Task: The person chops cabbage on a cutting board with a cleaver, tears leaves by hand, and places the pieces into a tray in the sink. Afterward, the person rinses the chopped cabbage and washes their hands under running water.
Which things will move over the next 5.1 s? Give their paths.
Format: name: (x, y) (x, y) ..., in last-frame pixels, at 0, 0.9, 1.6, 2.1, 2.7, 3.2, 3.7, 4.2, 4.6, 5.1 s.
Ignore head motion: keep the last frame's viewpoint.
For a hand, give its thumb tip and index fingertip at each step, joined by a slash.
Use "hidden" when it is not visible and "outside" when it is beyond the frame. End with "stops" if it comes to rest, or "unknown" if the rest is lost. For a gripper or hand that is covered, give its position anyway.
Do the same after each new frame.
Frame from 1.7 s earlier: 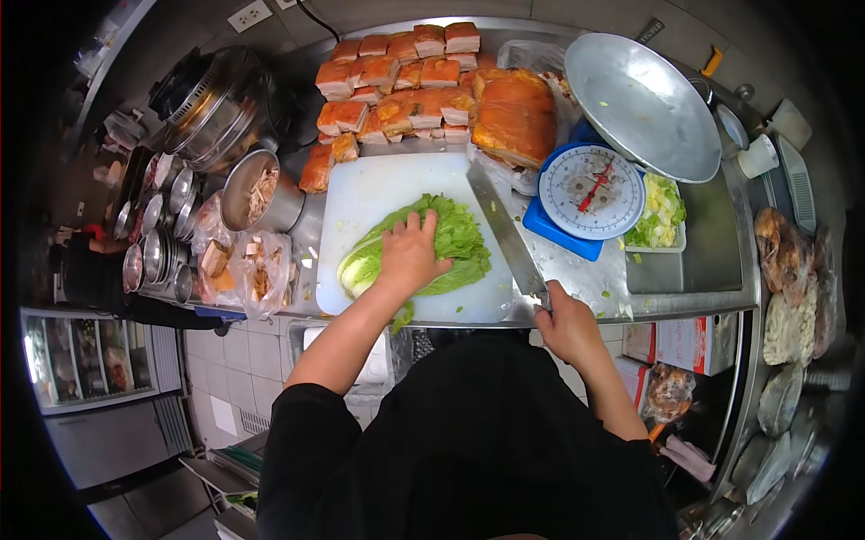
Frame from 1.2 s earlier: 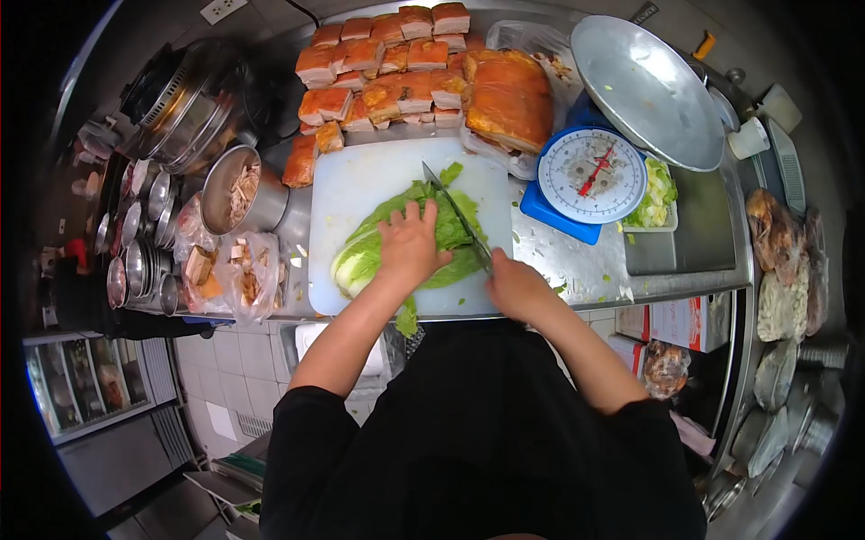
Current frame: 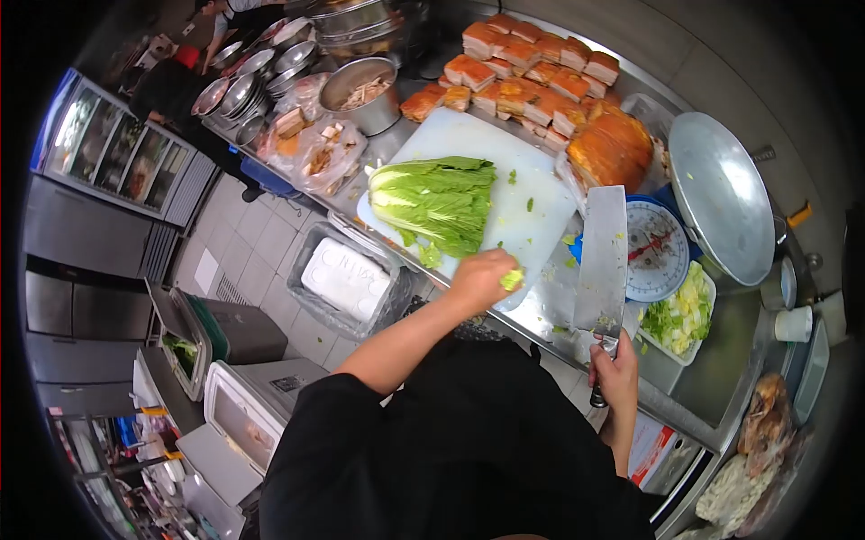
steel cleaver: (603, 277) (574, 274) (540, 236) (426, 195) (423, 199) (427, 183) (555, 272) (539, 233) (534, 255) (534, 255)
bunch of outer cabbage leaves: (511, 279) (428, 219) (380, 228) (373, 273) (360, 271) (338, 258) (455, 139) (455, 134) (426, 85) (402, 96)
left hand: (516, 276)/(514, 266) (423, 216)/(440, 189) (374, 218)/(378, 205) (370, 250)/(376, 239) (359, 252)/(367, 240) (338, 237)/(339, 227) (443, 145)/(436, 126) (430, 146)/(436, 125) (402, 100)/(408, 84) (408, 103)/(424, 83)
right hand: (594, 344)/(598, 332) (517, 317)/(524, 308) (516, 287)/(518, 277) (382, 234)/(396, 227) (374, 217)/(391, 211) (388, 208)/(406, 201) (511, 298)/(535, 267) (506, 223)/(521, 202) (503, 148)/(502, 141) (394, 55)/(394, 53)

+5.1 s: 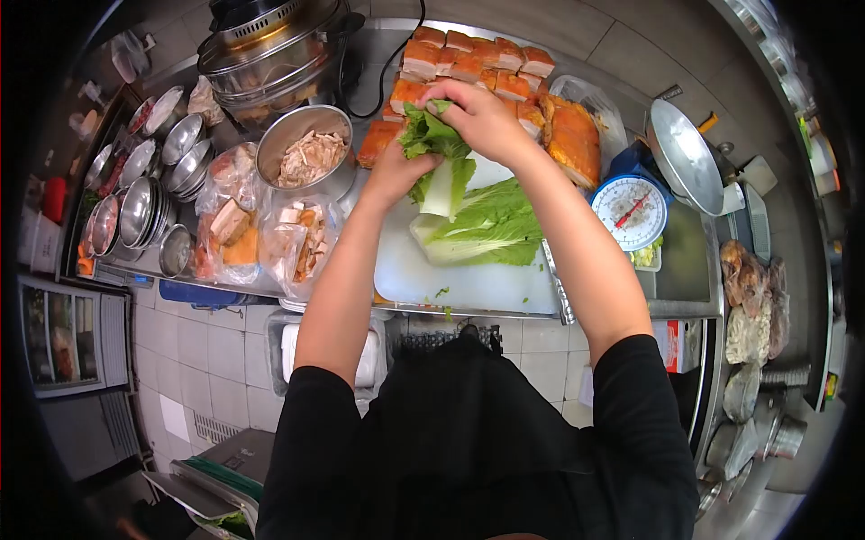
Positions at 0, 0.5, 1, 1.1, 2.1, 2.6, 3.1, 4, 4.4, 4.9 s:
steel cleaver: (551, 270) (551, 270) (551, 270) (551, 270) (551, 270) (551, 270) (551, 270) (551, 270) (563, 238) (565, 258)
bunch of outer cabbage leaves: (435, 151) (526, 174) (454, 165) (440, 176) (348, 418) outside (220, 537) outside hidden hidden
left hand: (437, 158)/(435, 129) (458, 165)/(452, 141) (434, 184)/(416, 166) (427, 196)/(407, 175) (342, 395)/(325, 379) outside (227, 533)/outside (444, 346)/(439, 330) (520, 249)/(520, 192) (519, 242)/(515, 193)
right hand: (434, 104)/(423, 100) (534, 166)/(512, 139) (526, 188)/(516, 183) (523, 169)/(513, 166) (392, 349)/(362, 352) (345, 432)/(342, 425) (380, 430)/(390, 418) (584, 307)/(589, 301) (570, 288)/(577, 276) (575, 305)/(582, 296)

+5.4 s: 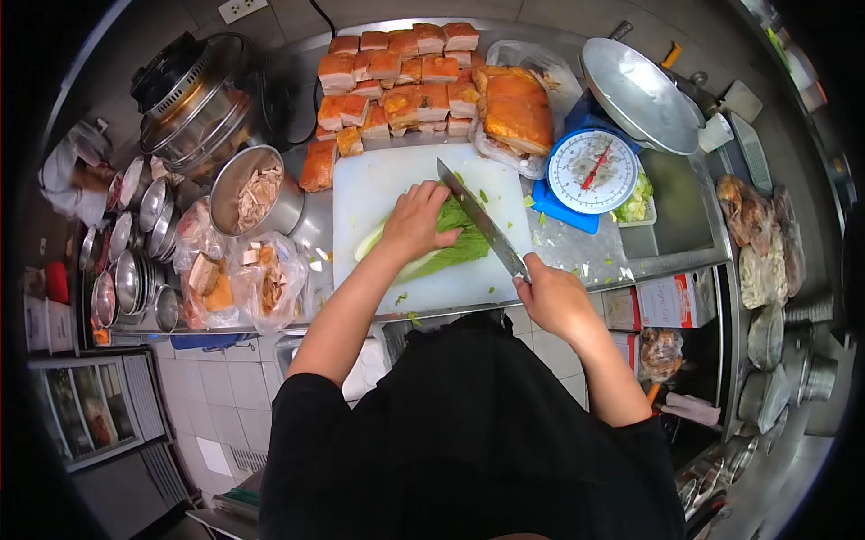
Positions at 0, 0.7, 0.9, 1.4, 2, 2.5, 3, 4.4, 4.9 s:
steel cleaver: (487, 225) (490, 197) (472, 224) (461, 207) (449, 231) (443, 222) (413, 212) (404, 220) (387, 226)
napa cabbage: (430, 235) (431, 234) (428, 239) (435, 233) (443, 229) (442, 220) (451, 215) stops
left hand: (453, 229)/(446, 193) (440, 240)/(432, 204) (438, 240)/(434, 204) (428, 251)/(420, 213) (426, 246)/(420, 208) (414, 260)/(403, 217) (415, 258)/(408, 216) (393, 268)/(374, 232) (399, 265)/(382, 229)
right hand: (521, 279)/(532, 270) (518, 245)/(527, 229) (512, 278)/(523, 271) (484, 242)/(495, 241) (483, 272)/(496, 273) (482, 261)/(497, 262) (439, 241)/(447, 248) (446, 252)/(460, 254) (421, 259)/(434, 260)

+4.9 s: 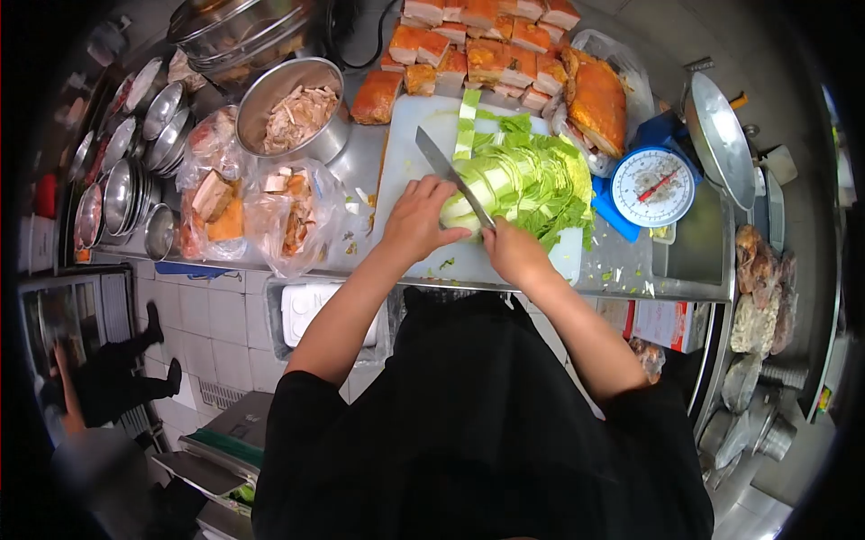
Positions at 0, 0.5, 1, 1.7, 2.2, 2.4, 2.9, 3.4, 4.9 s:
steel cleaver: (459, 185) (483, 218) (475, 226) (523, 199) (636, 276) (629, 269) (634, 289) hidden hidden
napa cabbage: (511, 186) (513, 181) (514, 188) (483, 169) stops
pale cabbage stem end: hidden hidden (445, 216) (456, 238) (470, 243) (461, 246) (393, 315) (398, 441) hidden
left hand: (463, 230)/(456, 187) (452, 234)/(437, 200) (454, 231)/(439, 197) (454, 248)/(443, 220) (468, 256)/(467, 232) (465, 256)/(458, 235) (403, 319)/(393, 308) (400, 431)/(396, 435) (347, 409)/(342, 415)
right hand: (488, 230)/(498, 234) (526, 270)/(538, 270) (513, 279)/(527, 281) (563, 260)/(561, 239) (659, 312)/(653, 296) (653, 295)/(647, 283) (639, 256)/(637, 246) (379, 108)/(362, 80) unknown

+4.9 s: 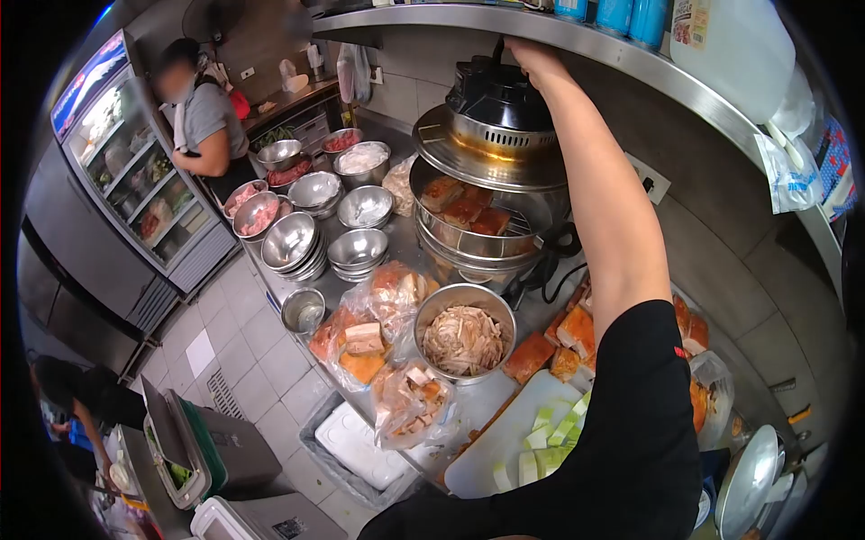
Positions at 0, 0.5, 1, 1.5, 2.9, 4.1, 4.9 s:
napa cabbage: (551, 439) (551, 439) (551, 439) (551, 439) (551, 439) (564, 450) (576, 428)
pale cabbage stem end: hidden hidden hidden outside (162, 504) hidden hidden
convection oven lid with black top: (497, 119) (484, 152) (481, 160) (476, 162) (291, 365) hidden hidden
left hand: (334, 525)/(326, 524) (339, 536)/(327, 534) outside outside (156, 507)/(166, 504) (559, 494)/(543, 467) (590, 460)/(586, 439)
right hand: (499, 25)/(509, 20) (488, 73)/(495, 65) (492, 85)/(498, 77) (488, 88)/(498, 78) (328, 512)/(329, 510) (592, 477)/(619, 457) (603, 450)/(616, 435)

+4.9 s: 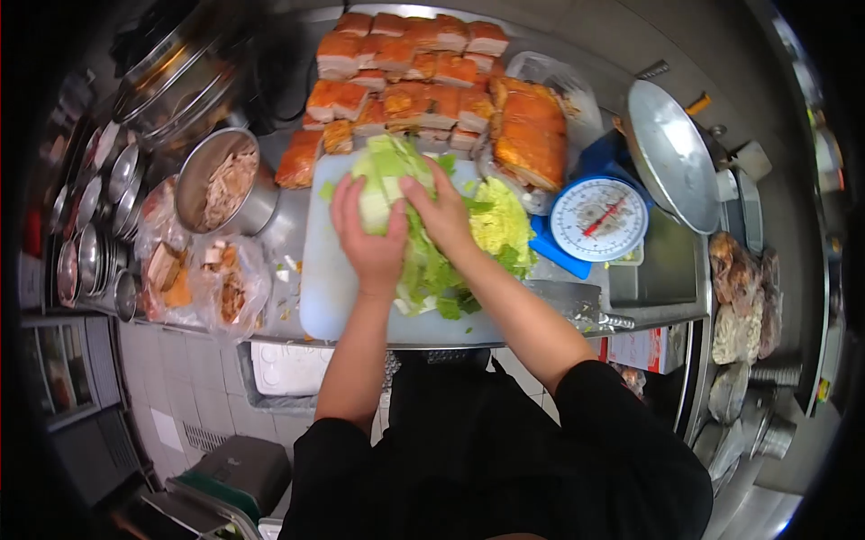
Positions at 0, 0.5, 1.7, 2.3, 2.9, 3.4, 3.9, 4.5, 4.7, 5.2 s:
napa cabbage: (392, 189) (584, 230) (611, 206) (601, 209) (606, 210) (608, 212) (601, 214) stops
left hand: (398, 200)/(362, 176) (698, 314)/(700, 280) (640, 205)/(635, 189) (618, 203)/(611, 185) (634, 218)/(626, 195) (637, 220)/(629, 196) (659, 249)/(650, 235) (628, 355)/(626, 359) (581, 397)/(578, 400) (535, 330)/(523, 319)
right hand: (404, 178)/(424, 159) (697, 302)/(714, 238) (637, 203)/(638, 204) (633, 206)/(637, 199) (637, 200)/(638, 199) (642, 213)/(646, 207) (636, 217)/(635, 214) (656, 250)/(653, 242) (643, 305)/(641, 300) (538, 275)/(548, 236)

